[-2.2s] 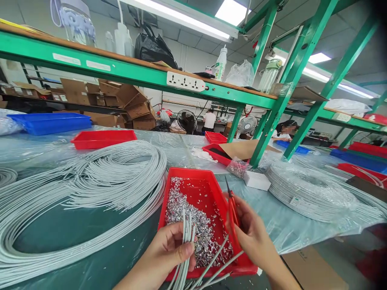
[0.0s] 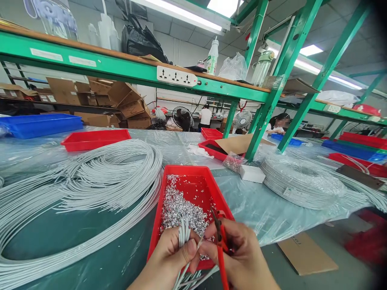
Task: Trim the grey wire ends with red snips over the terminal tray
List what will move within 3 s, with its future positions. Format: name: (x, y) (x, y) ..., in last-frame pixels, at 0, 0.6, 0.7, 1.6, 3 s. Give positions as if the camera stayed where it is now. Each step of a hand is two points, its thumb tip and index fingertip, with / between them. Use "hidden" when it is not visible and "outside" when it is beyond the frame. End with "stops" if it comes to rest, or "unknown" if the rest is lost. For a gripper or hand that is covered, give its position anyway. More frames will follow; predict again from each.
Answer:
bunch of grey wires: (184, 246) (179, 242) stops
right hand: (199, 249)/(203, 248) (189, 243)/(204, 246) stops

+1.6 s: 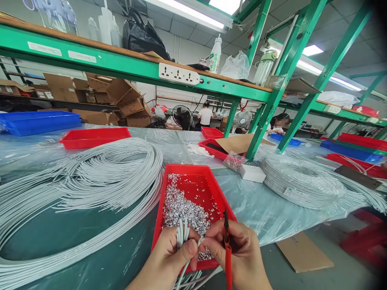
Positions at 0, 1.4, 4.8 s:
red-handled snips: (228, 247) (219, 249) (217, 254)
left hand: (200, 238)/(202, 256) (201, 236)/(202, 248) (195, 239)/(199, 258)
right hand: (196, 245)/(206, 246) (194, 244)/(206, 254) (226, 270)/(213, 228)

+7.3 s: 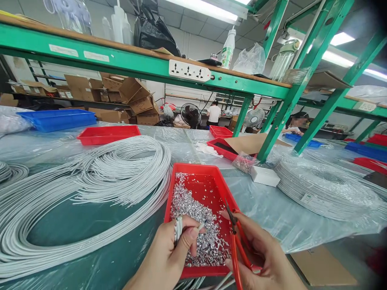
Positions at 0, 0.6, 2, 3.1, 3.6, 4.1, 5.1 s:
red-handled snips: (235, 236) (239, 234) (233, 242) hidden hidden (259, 243) hidden
bunch of grey wires: (178, 237) (182, 243) (175, 241) hidden hidden (203, 252) (191, 244)
left hand: (196, 224)/(199, 241) (207, 239)/(208, 249) (202, 227)/(205, 242) unknown
right hand: (228, 259)/(225, 215) (204, 236)/(216, 237) (244, 267)/(232, 222) unknown

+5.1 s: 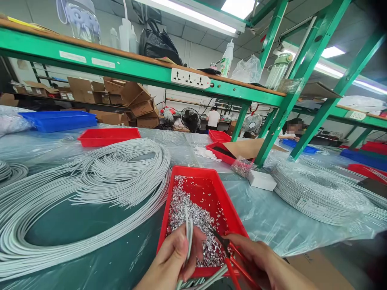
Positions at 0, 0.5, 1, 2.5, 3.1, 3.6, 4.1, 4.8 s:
red-handled snips: hidden hidden (233, 263) (234, 245) (245, 232) (234, 255) (237, 266) (236, 239)
bunch of grey wires: (189, 242) (181, 248) (188, 250) (187, 247) (197, 245) (188, 250) (193, 261) (203, 265)
left hand: (190, 230)/(203, 246) (207, 237)/(202, 248) (207, 247)/(206, 259) (209, 241)/(203, 258) (207, 242)/(204, 243) (209, 241)/(203, 248) (207, 251)/(207, 276) (217, 263)/outside

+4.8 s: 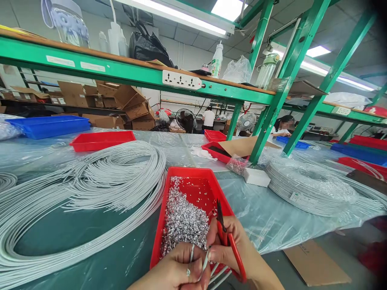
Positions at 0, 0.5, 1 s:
red-handled snips: (226, 234) (229, 233) (224, 210)
bunch of grey wires: (195, 262) (195, 260) (181, 241)
left hand: (208, 259)/(203, 287) (206, 256)/(203, 284) (194, 226)/(195, 235)
right hand: (206, 266)/(212, 254) (207, 255)/(212, 247) (204, 209)/(211, 215)

